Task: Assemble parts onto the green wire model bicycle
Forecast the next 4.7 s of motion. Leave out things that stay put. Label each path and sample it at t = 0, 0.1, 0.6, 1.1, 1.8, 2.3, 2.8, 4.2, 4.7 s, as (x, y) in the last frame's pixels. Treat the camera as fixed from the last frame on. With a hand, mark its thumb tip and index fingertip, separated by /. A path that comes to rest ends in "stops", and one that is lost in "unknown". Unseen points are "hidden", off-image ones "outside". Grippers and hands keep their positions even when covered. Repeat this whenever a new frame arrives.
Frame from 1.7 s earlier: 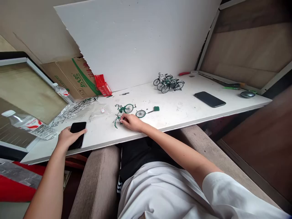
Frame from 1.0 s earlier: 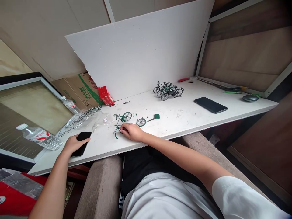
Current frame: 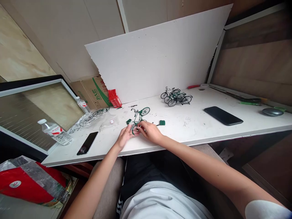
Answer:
green wire model bicycle: (139, 118) (139, 118) (138, 119) (137, 119) (130, 118) (129, 118) (129, 119) stops
small spoked model wheel: hidden hidden hidden hidden (146, 127) (145, 127) (146, 127) (153, 119) (153, 119)
left hand: (131, 125)/(137, 126) (137, 126)/(140, 128) stops
right hand: (139, 127)/(138, 127) (140, 128)/(139, 128) (138, 132)/(137, 127) (138, 132)/(138, 126) (142, 129)/(142, 122) (148, 124)/(145, 121) (144, 130)/(144, 124) (155, 120)/(151, 120) (154, 122)/(151, 122)

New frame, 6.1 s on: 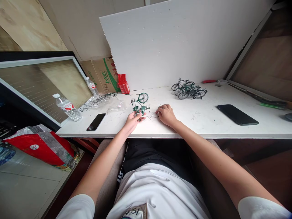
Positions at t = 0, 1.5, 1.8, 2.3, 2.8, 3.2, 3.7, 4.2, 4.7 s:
right hand: (160, 112)/(156, 113) (151, 119)/(144, 116) (151, 119)/(145, 116) (151, 118)/(146, 116) (151, 119)/(146, 116) (151, 119)/(146, 117) (152, 116)/(148, 112) (165, 106)/(164, 103) (160, 111)/(159, 112)

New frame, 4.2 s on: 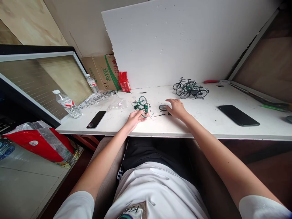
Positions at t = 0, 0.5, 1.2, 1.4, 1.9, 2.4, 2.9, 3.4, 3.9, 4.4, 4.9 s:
right hand: (166, 106)/(165, 102) (161, 110)/(160, 111) (162, 111)/(161, 111) (163, 110)/(162, 110) (166, 106)/(162, 107) (163, 109)/(162, 110) (168, 110)/(162, 110) (168, 110)/(162, 111) (167, 110)/(162, 111) (166, 110)/(161, 111) (168, 111)/(161, 111)

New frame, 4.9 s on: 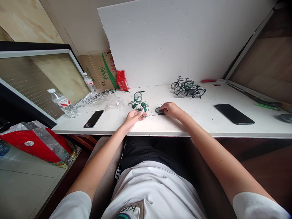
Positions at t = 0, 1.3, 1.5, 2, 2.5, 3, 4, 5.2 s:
green wire model bicycle: (139, 104) (143, 104) (143, 105) (144, 105) (145, 105) (146, 106) (148, 107) (149, 108)
left hand: (143, 112)/(144, 111) (146, 114)/(146, 112) (147, 115)/(147, 112) stops
right hand: (166, 110)/(159, 110) (152, 108)/(150, 106) (152, 110)/(150, 110) (151, 113)/(149, 113) (150, 112)/(150, 112) (151, 110)/(153, 111) (153, 109)/(153, 107) (153, 107)/(153, 106)

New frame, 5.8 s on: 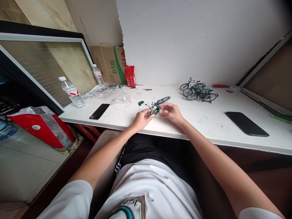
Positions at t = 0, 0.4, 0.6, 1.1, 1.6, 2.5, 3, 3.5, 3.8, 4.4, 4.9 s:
green wire model bicycle: (156, 107) (157, 112) (156, 110) (155, 108) (156, 107) (160, 110) (161, 112) (161, 110) (160, 109) (157, 109) (155, 107)
left hand: (155, 115)/(153, 113) (152, 116)/(154, 113) (153, 113)/(153, 111) (153, 113)/(153, 112) (153, 111)/(152, 113) (151, 111)/(153, 108) (151, 110)/(153, 105) (143, 110)/(143, 99) (148, 108)/(149, 108) (152, 108)/(154, 107) (154, 107)/(155, 106)
right hand: (158, 111)/(158, 107) (157, 114)/(159, 113) (156, 114)/(157, 112) (156, 114)/(157, 112) (157, 113)/(158, 112) (156, 112)/(157, 108) (156, 109)/(158, 104) (160, 108)/(160, 102) (161, 110)/(160, 102) (160, 108)/(157, 103) (161, 106)/(157, 103)

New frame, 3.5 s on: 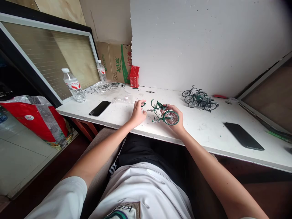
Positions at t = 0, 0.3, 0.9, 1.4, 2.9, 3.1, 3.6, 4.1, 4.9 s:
green wire model bicycle: (163, 114) (162, 112) (159, 112) (157, 110) (157, 111) (157, 111) (156, 111) stops
left hand: (144, 111)/(145, 101) (149, 111)/(151, 110) (154, 111)/(156, 110) (156, 110)/(157, 109) (155, 110)/(156, 109) (155, 111)/(156, 109) (155, 112)/(153, 111) stops
right hand: (162, 112)/(163, 106) (163, 114)/(163, 106) (162, 112)/(160, 106) (163, 109)/(160, 107) (162, 110)/(160, 109) (162, 110)/(160, 108) (161, 112)/(158, 111) stops

